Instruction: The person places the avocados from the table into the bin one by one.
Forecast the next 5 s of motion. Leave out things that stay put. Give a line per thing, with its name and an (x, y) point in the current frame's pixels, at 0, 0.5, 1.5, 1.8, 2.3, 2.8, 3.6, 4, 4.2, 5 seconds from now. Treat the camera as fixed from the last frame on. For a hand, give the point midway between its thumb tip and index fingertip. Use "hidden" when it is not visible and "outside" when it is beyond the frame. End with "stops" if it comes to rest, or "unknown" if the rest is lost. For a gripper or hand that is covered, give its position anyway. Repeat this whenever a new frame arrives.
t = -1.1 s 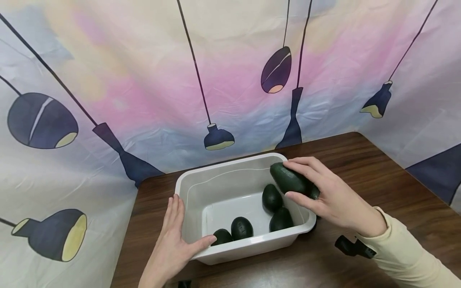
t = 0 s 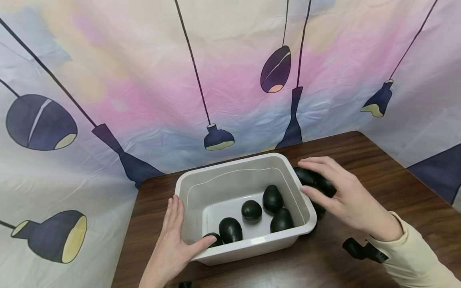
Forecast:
dark green avocado: (334, 187) (334, 187) (333, 185) (332, 185) (331, 184) (331, 183) (339, 174) (336, 168) (334, 166) (313, 173)
right hand: (297, 178) (327, 156) (328, 180) (326, 182) (325, 179) (325, 179) (332, 170) (329, 164) (327, 163) (307, 172)

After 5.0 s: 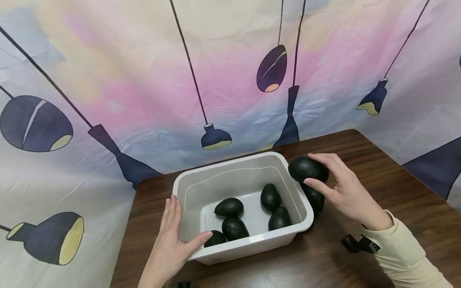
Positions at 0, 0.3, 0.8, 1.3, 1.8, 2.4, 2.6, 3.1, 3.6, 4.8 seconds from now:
dark green avocado: (308, 170) (297, 178) (250, 195) stops
dark green avocado: (315, 199) (315, 199) (315, 199) (315, 199) (314, 196) (314, 195) (313, 195) (312, 194) (313, 194) (312, 177)
right hand: (303, 171) (292, 179) (289, 177) (303, 173) (304, 186) (304, 193) unknown

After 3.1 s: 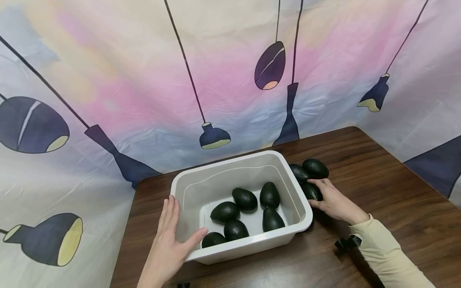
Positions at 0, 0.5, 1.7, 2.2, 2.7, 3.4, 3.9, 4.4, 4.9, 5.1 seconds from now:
dark green avocado: (312, 194) (312, 193) (311, 176) (303, 173) (296, 178) (248, 214) stops
right hand: (302, 191) (303, 191) (301, 174) (295, 173) (288, 181) (294, 175) (298, 181) (294, 198) (285, 212) (285, 212)

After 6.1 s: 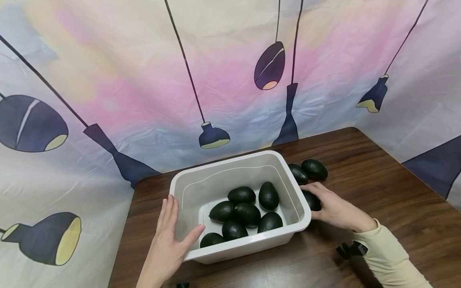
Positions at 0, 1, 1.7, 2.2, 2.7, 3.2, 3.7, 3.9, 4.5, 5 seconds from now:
dark green avocado: (310, 202) (315, 174) (306, 172) (298, 174) (255, 191) stops
right hand: (294, 201) (304, 173) (296, 171) (288, 176) (280, 180) (297, 168) (309, 160) (312, 161) (308, 163) (307, 169)

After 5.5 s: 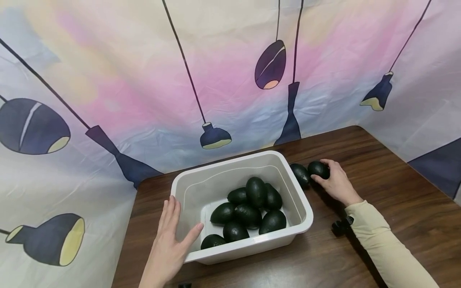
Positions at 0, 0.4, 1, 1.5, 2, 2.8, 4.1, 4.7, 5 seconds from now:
dark green avocado: (318, 170) (322, 165) (319, 156) (309, 160) (292, 174) (270, 209) stops
right hand: (313, 168) (316, 161) (312, 152) (301, 158) (284, 173) (290, 166) (293, 172) (296, 171) (298, 166)

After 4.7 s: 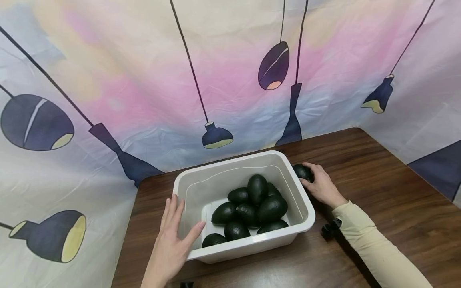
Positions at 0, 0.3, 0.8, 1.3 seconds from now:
dark green avocado: (303, 174) (305, 169) (308, 157) hidden
right hand: (297, 171) (299, 166) (304, 155) unknown

